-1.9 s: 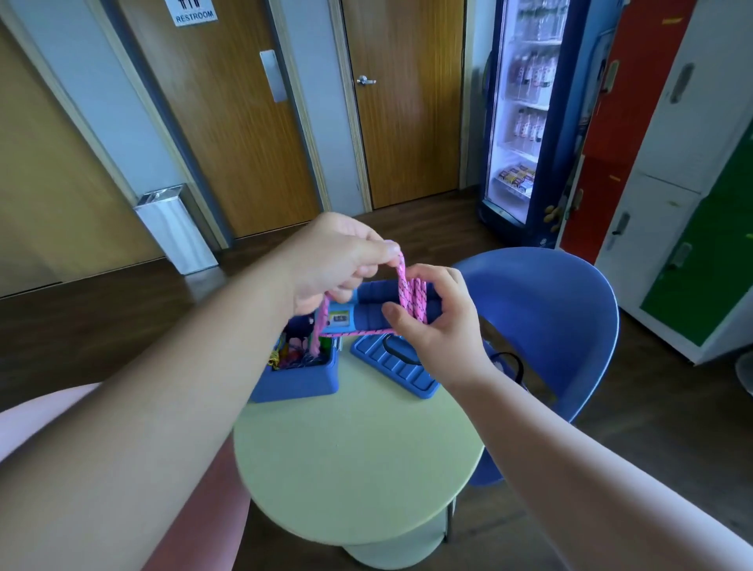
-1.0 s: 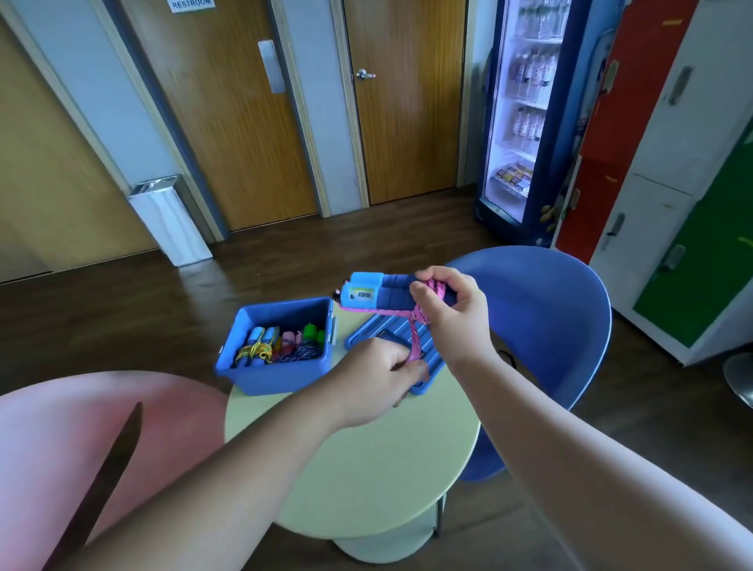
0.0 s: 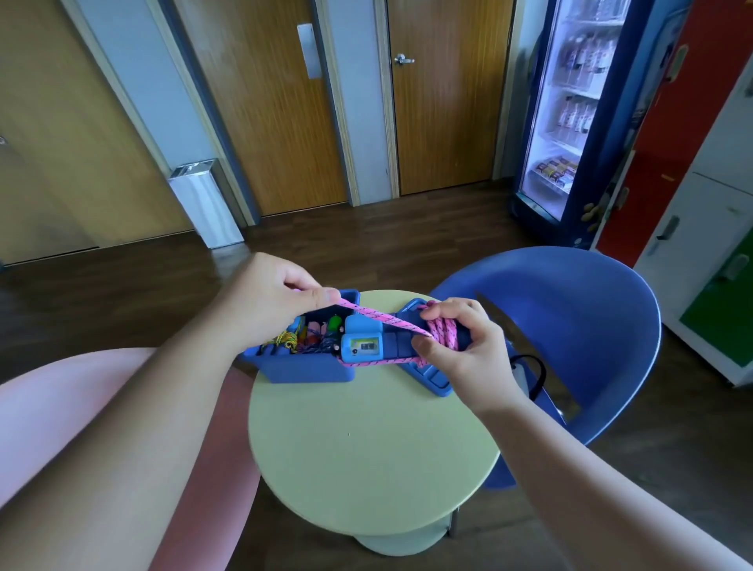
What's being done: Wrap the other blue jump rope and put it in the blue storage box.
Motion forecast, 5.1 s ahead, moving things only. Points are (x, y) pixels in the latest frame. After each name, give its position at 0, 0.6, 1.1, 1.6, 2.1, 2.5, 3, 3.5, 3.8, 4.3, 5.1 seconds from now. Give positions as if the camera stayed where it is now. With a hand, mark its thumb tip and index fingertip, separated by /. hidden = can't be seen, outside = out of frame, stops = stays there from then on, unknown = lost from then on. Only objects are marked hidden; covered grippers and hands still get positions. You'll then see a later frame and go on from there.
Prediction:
blue jump rope with pink cord: (404, 338) (393, 321) (382, 309) (347, 316) (359, 339) (362, 360) (357, 355) (353, 365) (356, 367) (363, 392) (338, 379)
left hand: (342, 288)/(330, 300) (293, 316)/(299, 318) (328, 350)/(334, 343) (390, 383)/(395, 402) (259, 310)/(305, 318) (322, 331)/(324, 339) (302, 352)/(309, 334) (287, 325)/(322, 346) (311, 345)/(310, 330) (323, 368)/(327, 357) (311, 365)/(293, 354)
right hand: (417, 342)/(424, 318) (407, 319)/(415, 299) (402, 302)/(407, 285) (361, 300)/(365, 283) (370, 343)/(393, 288) (373, 355)/(387, 326) (394, 324)/(381, 338) (409, 320)/(386, 337) (410, 315)/(391, 340) (324, 327)/(321, 282) (363, 344)/(367, 345)

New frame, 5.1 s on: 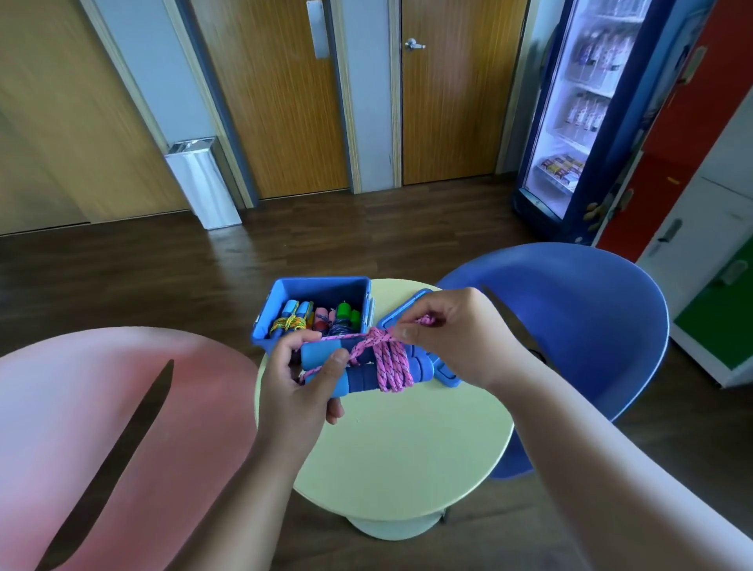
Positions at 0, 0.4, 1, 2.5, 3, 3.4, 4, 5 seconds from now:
blue jump rope with pink cord: (369, 365) (368, 347) (389, 338) (416, 361) (422, 350) (429, 348) (425, 353) (410, 352)
left hand: (342, 350)/(322, 338) (314, 323)/(308, 322) (326, 318)/(335, 316) (391, 359)/(381, 347) (402, 352)/(396, 346) (404, 352)/(401, 348) (407, 347)/(405, 346) (391, 334)/(377, 328)
right hand: (396, 331)/(399, 332) (451, 332)/(452, 338) (477, 333)/(472, 333) (484, 328)/(491, 346) (504, 325)/(513, 325) (497, 331)/(506, 336) (470, 345)/(475, 349) (421, 340)/(422, 309)

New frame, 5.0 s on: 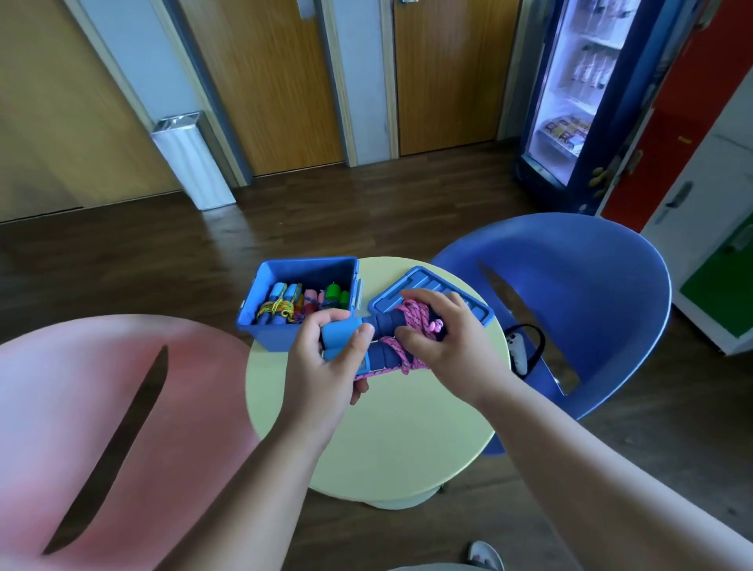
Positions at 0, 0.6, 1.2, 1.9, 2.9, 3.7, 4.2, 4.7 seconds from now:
blue jump rope with pink cord: (386, 339) (388, 347) (401, 358) (330, 296) (302, 301) (303, 308) (370, 381) (370, 381)
left hand: (365, 322)/(350, 315) (367, 335)/(345, 327) (380, 343)/(362, 338) (277, 282)/(276, 279) (252, 322)/(250, 292) (243, 322)/(252, 295) (253, 304)/(250, 284) (244, 325)/(244, 296)
right hand: (397, 327)/(400, 293) (410, 333)/(418, 287) (412, 367)/(405, 315) (317, 314)/(336, 287) (274, 308)/(286, 293) (279, 315)/(293, 293) (312, 296)/(327, 275) (351, 316)/(353, 289)

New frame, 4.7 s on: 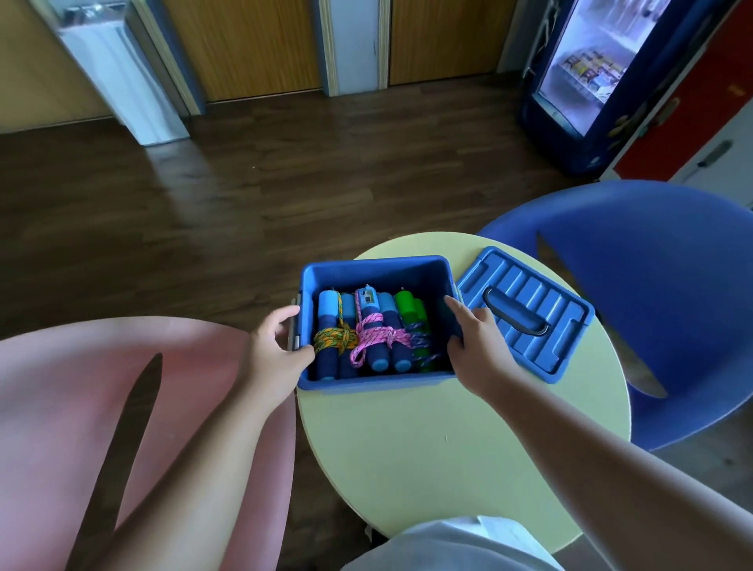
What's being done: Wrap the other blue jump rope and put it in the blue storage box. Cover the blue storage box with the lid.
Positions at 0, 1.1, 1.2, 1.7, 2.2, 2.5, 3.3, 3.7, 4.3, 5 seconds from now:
blue storage box: (378, 323) (485, 427) stops
blue box lid with black handle: (520, 313) (520, 313) (520, 313) (519, 308) (538, 291) (525, 298) (519, 292) (538, 278) (527, 354) (512, 425)
left hand: (308, 351)/(299, 308) (429, 347)/(418, 348) (440, 313)/(435, 310) (469, 297)/(469, 276) (462, 281)/(471, 260) (467, 304)/(468, 305) (470, 293)/(470, 286) (470, 275)/(469, 263) (426, 376)/(418, 378) (416, 454)/(426, 455)
right hand: (457, 335)/(451, 294) (611, 391)/(603, 380) (614, 365)/(601, 366) (564, 368)/(569, 344) (604, 348)/(608, 323) (594, 350)/(576, 335) (595, 335)/(594, 322) (611, 321)/(607, 295) (644, 408)/(626, 365) (632, 469)/(616, 421)

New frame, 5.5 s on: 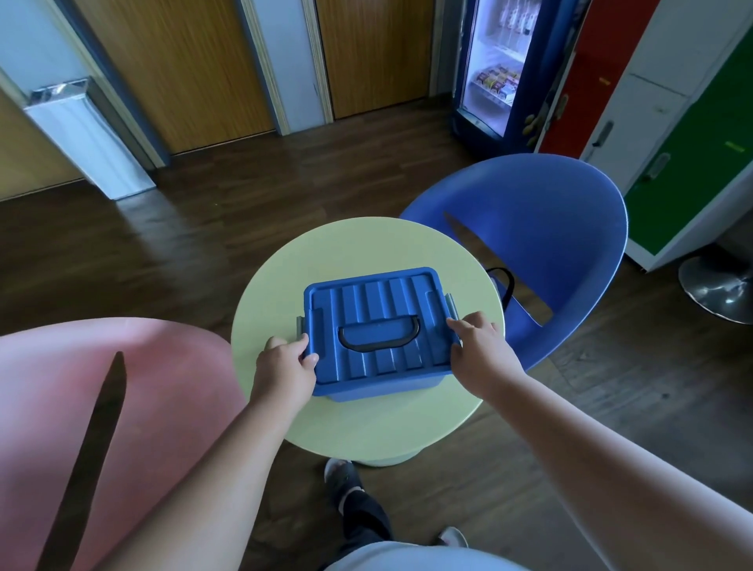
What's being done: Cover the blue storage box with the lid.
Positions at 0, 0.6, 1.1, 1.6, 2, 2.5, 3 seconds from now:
blue storage box: (379, 356) (379, 356) (379, 356) (382, 351) (379, 351) (373, 340) (347, 293)
blue box lid with black handle: (378, 328) (379, 328) (380, 328) (381, 330) (378, 329) (368, 318) (336, 271)
left hand: (308, 351)/(301, 334) (305, 354)/(287, 338) (300, 344)/(299, 335) (312, 344)/(313, 313) (316, 344)/(316, 318) (358, 355)/(315, 314) (337, 294)/(295, 271)
right hand: (460, 341)/(454, 314) (459, 342)/(460, 314) (461, 327)/(455, 329) (452, 322)/(448, 301) (444, 324)/(439, 301) (400, 333)/(408, 300) (370, 278)/(373, 251)

